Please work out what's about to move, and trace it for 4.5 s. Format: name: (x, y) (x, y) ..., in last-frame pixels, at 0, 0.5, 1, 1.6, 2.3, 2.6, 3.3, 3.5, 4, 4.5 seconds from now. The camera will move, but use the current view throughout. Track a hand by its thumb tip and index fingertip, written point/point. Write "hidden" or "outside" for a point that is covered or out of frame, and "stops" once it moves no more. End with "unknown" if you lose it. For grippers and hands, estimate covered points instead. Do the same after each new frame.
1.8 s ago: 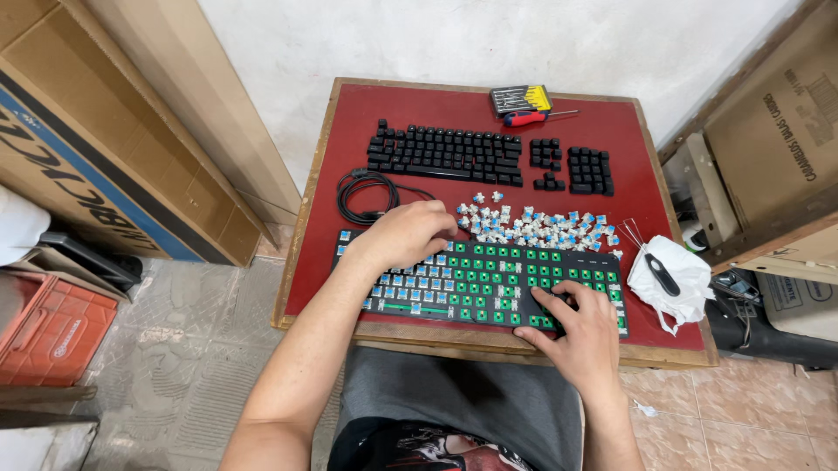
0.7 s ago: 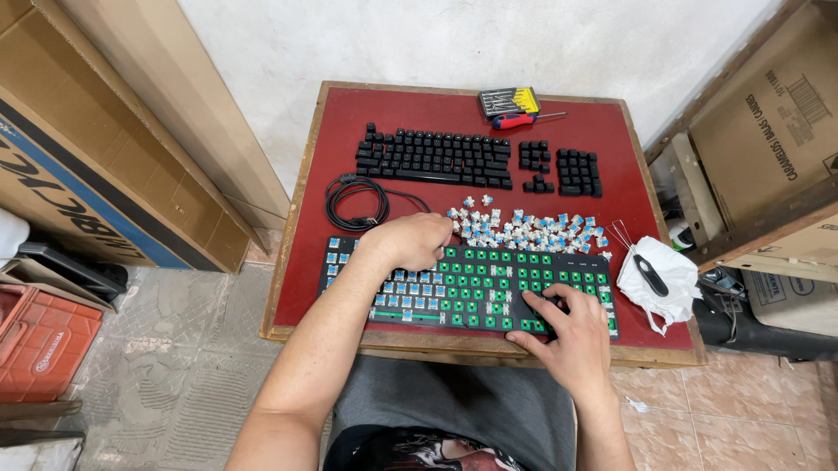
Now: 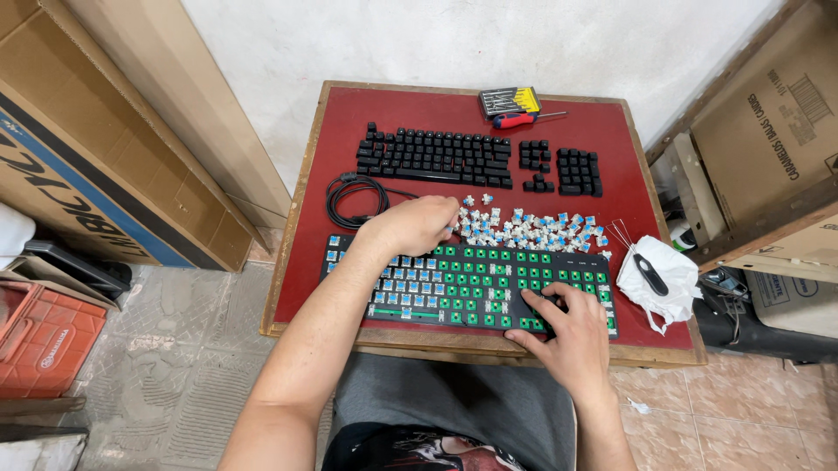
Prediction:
blue and white keyboard switch: hidden (449, 217) (426, 247) (428, 248) hidden hidden hidden hidden hidden hidden
blue and white keyboard switch: hidden hidden hidden hidden (516, 277) (491, 271) (434, 257) (433, 264) hidden hidden
left hand: (447, 236)/(447, 232) (436, 220)/(444, 218) (423, 250)/(429, 244) (419, 247)/(428, 246) (471, 257)/(475, 245) (510, 277)/(519, 275) (433, 265)/(444, 259) (424, 265)/(436, 261) (427, 256)/(437, 261) (417, 261)/(433, 263)

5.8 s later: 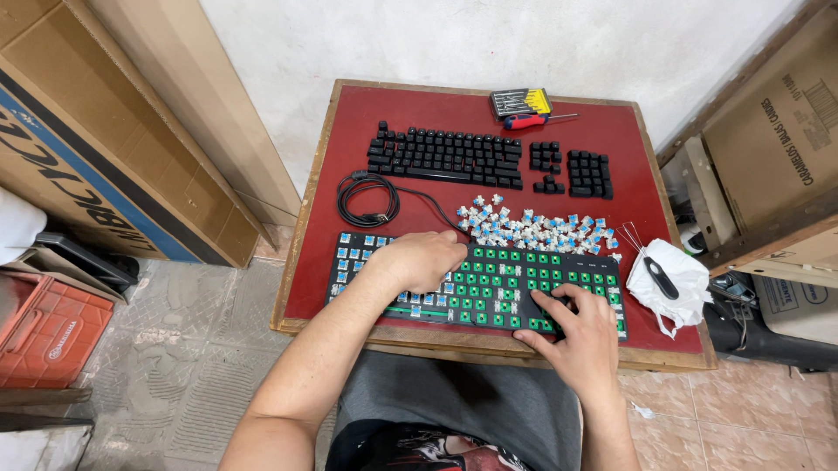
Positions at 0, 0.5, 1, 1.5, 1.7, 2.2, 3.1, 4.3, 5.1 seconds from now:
blue and white keyboard switch: hidden hidden hidden (482, 281) (472, 282) (449, 285) (460, 256) (444, 304) (444, 303)
left hand: (433, 272)/(448, 273) (428, 275)/(452, 267) (438, 266)/(455, 269) (481, 288)/(481, 286) (489, 242)/(493, 230) (452, 301)/(454, 289) (465, 272)/(464, 262) (435, 311)/(441, 300) (436, 308)/(443, 303)

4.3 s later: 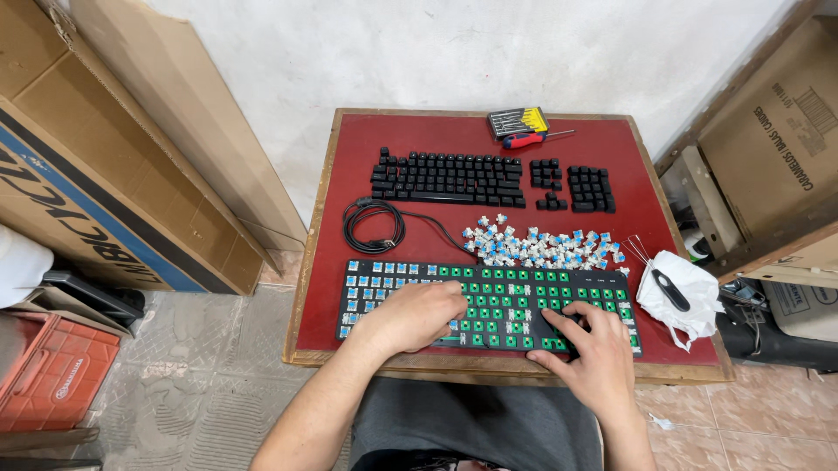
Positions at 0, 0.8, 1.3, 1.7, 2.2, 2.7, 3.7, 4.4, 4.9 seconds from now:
left hand: (445, 332)/(449, 320) (445, 328)/(452, 323) (446, 322)/(454, 317) (443, 322)/(451, 322) (450, 342)/(455, 315) (461, 318)/(456, 312) (435, 332)/(446, 323) (432, 321)/(441, 313) (460, 270)/(463, 258)

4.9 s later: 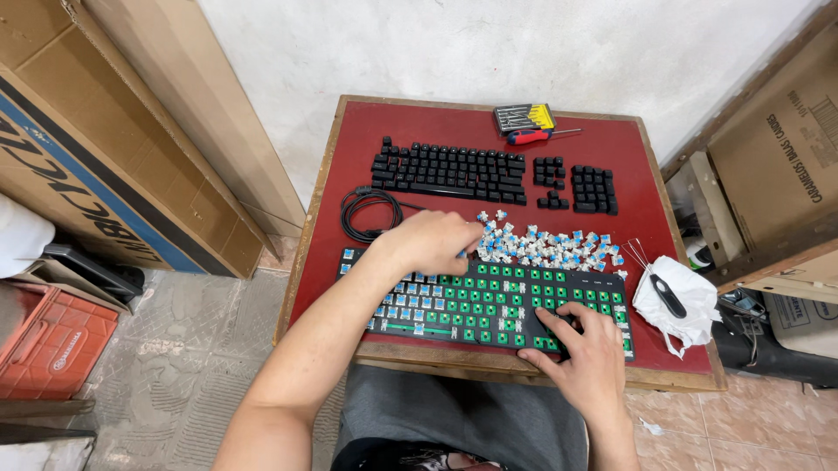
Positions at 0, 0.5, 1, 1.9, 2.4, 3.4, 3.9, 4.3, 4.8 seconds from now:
blue and white keyboard switch: (462, 253) (455, 273) (421, 330) hidden hidden hidden hidden hidden hidden
blue and white keyboard switch: hidden hidden hidden (451, 279) (476, 235) (458, 268) (441, 304) hidden hidden
left hand: (457, 266)/(460, 255) (449, 275)/(452, 271) (408, 339)/(420, 330) (448, 288)/(443, 276) (469, 234)/(466, 232) (451, 271)/(454, 272) (436, 311)/(440, 304) (435, 302)/(442, 299) (456, 308)/(461, 281)

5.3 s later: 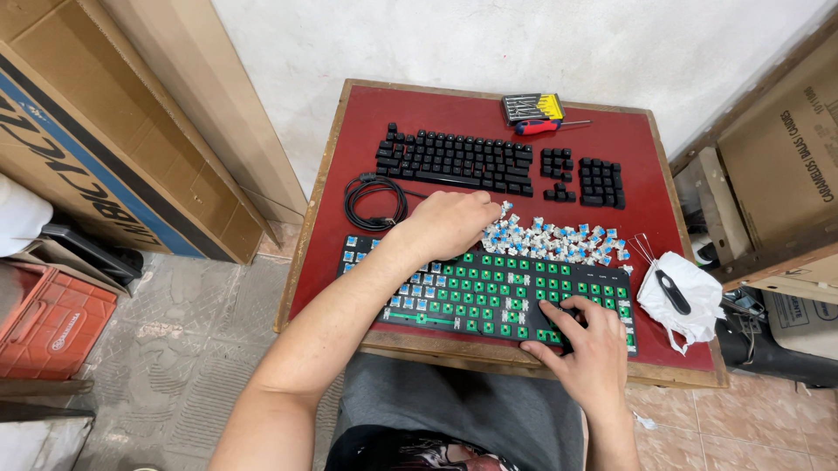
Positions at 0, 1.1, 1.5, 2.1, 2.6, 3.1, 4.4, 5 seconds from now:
blue and white keyboard switch: hidden hidden hidden hidden (465, 227) (433, 253) hidden hidden
left hand: (479, 231)/(487, 222) (447, 298)/(444, 278) (447, 295)/(445, 273) (471, 241)/(467, 234) (442, 232)/(447, 236) (426, 255)/(432, 250) (436, 258)/(430, 254) (471, 232)/(464, 223)

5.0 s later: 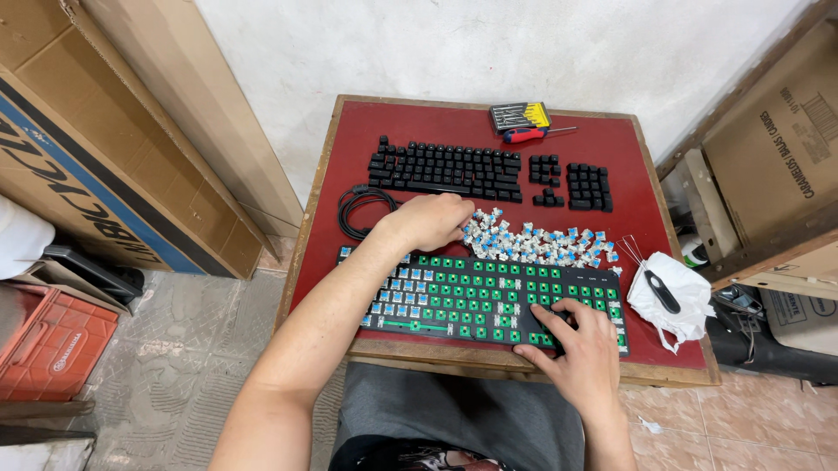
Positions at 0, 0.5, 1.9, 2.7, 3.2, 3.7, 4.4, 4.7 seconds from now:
blue and white keyboard switch: hidden hidden hidden (441, 252) (441, 250) (422, 282) hidden hidden
left hand: (461, 238)/(454, 229) (445, 229)/(454, 225) (434, 288)/(429, 275) (436, 264)/(440, 256) (437, 253)/(440, 250) (407, 282)/(422, 286) (417, 288)/(422, 286) (417, 289)/(421, 285)

